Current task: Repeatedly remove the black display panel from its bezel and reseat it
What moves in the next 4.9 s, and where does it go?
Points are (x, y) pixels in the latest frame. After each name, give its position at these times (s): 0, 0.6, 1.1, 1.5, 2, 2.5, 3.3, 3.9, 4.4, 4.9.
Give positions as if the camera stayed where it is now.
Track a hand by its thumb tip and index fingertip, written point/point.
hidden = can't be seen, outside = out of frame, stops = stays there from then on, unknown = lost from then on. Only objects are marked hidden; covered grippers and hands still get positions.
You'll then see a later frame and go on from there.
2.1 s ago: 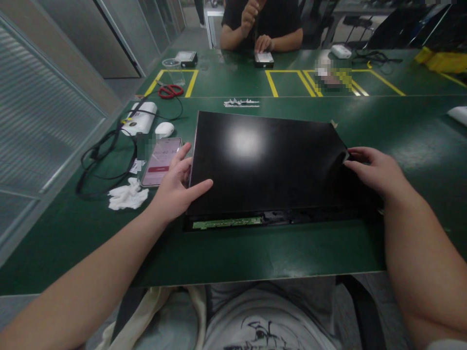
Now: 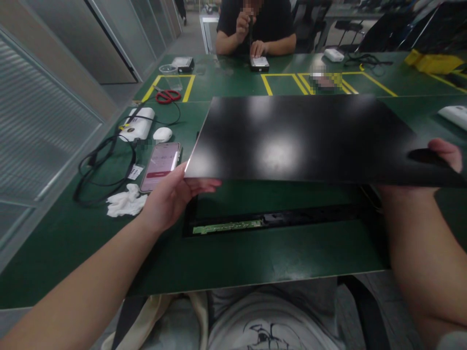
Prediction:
black display panel: (306, 138) (395, 122) (392, 128) (386, 129) (379, 130) (387, 125) (314, 140) (264, 164) (245, 166) (242, 174)
left hand: (189, 165)/(208, 169) (204, 183)/(215, 175) (207, 186)/(216, 178) (210, 188)/(219, 179) (211, 189)/(218, 180) (213, 185)/(216, 175) (153, 147)/(187, 148) (148, 159)/(155, 153) (138, 161)/(156, 154) (131, 167)/(169, 172)
right hand: (429, 138)/(381, 126) (435, 144)/(427, 136) (434, 146)/(436, 147) (411, 149)/(416, 143) (400, 152)/(407, 150) (412, 147)/(425, 140) unknown

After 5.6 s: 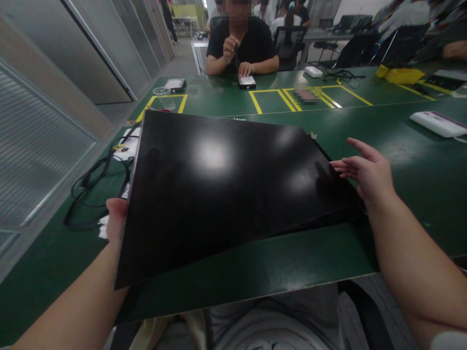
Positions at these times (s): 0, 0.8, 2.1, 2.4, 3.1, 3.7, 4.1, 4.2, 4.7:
black display panel: (230, 188) (238, 185) (249, 179) (250, 180) (254, 183) stops
right hand: (341, 162)/(344, 140) (342, 161)/(344, 150) (341, 164)/(342, 162) (341, 164)/(343, 162) unknown

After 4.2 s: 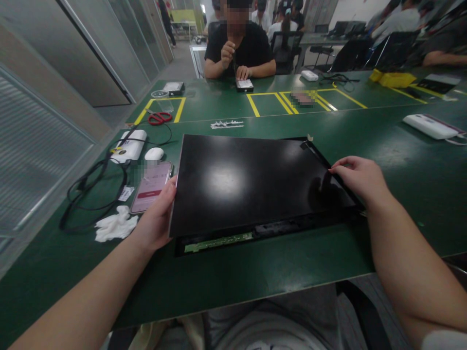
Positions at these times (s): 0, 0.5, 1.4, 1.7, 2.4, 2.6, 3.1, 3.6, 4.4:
left hand: (179, 185)/(190, 174) (179, 185)/(190, 176) (181, 184)/(191, 179) (184, 182)/(193, 175) (190, 185)/(196, 174) (198, 194)/(200, 172) (196, 196)/(198, 173) (200, 198)/(202, 177) (202, 198)/(202, 177)

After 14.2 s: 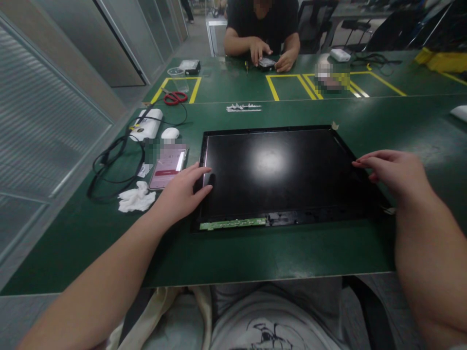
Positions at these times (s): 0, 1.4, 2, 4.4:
black display panel: (279, 172) (277, 174) (279, 171) (272, 166)
left hand: (210, 186)/(209, 171) (208, 183)/(206, 164) (201, 175)/(191, 154) (216, 179)/(211, 161)

